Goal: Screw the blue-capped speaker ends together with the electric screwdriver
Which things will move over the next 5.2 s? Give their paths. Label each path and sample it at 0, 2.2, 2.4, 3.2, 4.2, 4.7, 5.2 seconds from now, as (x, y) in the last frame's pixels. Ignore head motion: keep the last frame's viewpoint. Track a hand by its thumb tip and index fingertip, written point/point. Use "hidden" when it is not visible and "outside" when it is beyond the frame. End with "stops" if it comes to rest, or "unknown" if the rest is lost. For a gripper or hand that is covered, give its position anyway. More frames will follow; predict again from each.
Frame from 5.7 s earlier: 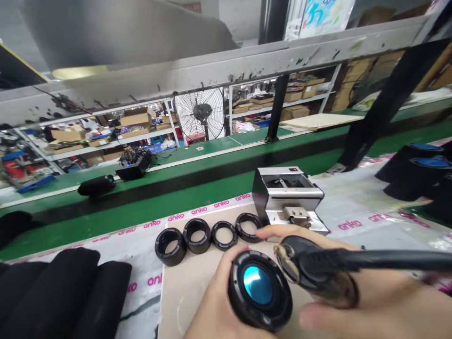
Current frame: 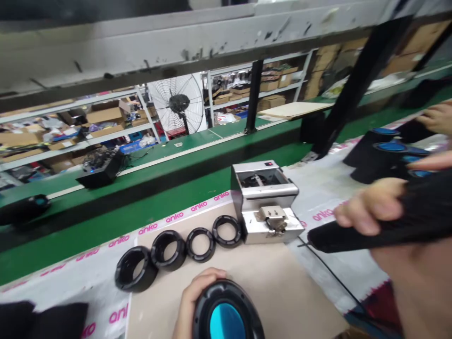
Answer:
black electric screwdriver: hidden hidden (408, 144) (316, 180) hidden hidden hidden
black speaker with blue cap: hidden hidden (253, 293) (251, 294) (243, 294) (248, 296) (253, 299)
black plastic end ring: hidden hidden (254, 291) (252, 294) (241, 292) (247, 294) (253, 296)

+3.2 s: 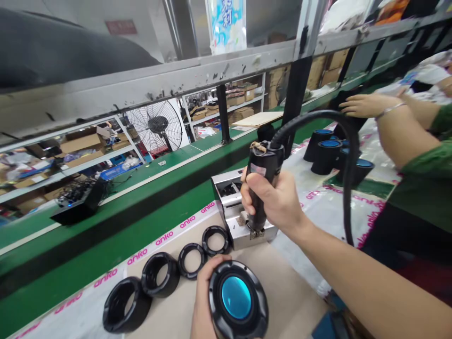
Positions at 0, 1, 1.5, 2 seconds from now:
black speaker with blue cap: (237, 299) (227, 300) (232, 301) (237, 302)
black plastic end ring: (238, 299) (225, 299) (231, 299) (237, 300)
left hand: (245, 298)/(222, 258) outside/(229, 259) unknown

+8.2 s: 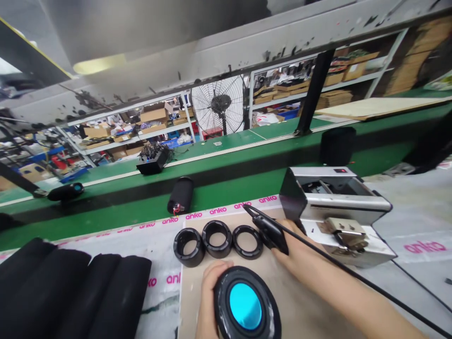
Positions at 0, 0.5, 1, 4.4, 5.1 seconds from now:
black electric screwdriver: (270, 231) (276, 243) (290, 267) hidden outside
black speaker with blue cap: (246, 305) (256, 299) (266, 294) (285, 294) (331, 292)
black plastic end ring: hidden hidden (267, 293) (285, 292) (332, 292)

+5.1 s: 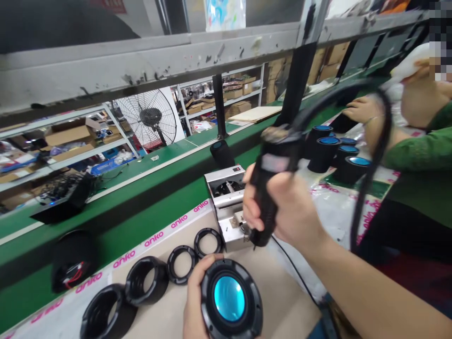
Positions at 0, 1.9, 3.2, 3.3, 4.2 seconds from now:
black electric screwdriver: (270, 186) (259, 190) hidden (335, 134) hidden
left hand: (229, 266)/(221, 259) (250, 333)/(212, 256) (253, 326)/(215, 254) (244, 333)/(213, 255) (256, 334)/(219, 256)
right hand: (273, 165)/(251, 181) (239, 175)/(245, 190) unknown

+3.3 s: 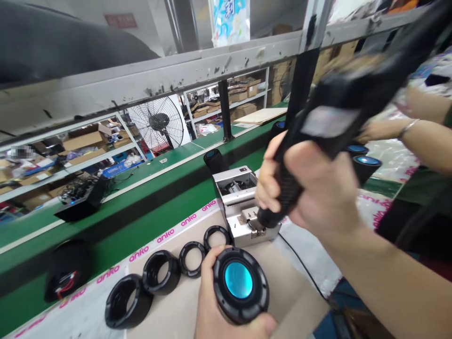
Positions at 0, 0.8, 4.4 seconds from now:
black electric screwdriver: (318, 137) hidden (222, 212)
black speaker with blue cap: (240, 284) (239, 286) (74, 237)
left hand: (253, 317)/(222, 249) (265, 316)/(228, 249) (151, 314)/(160, 302)

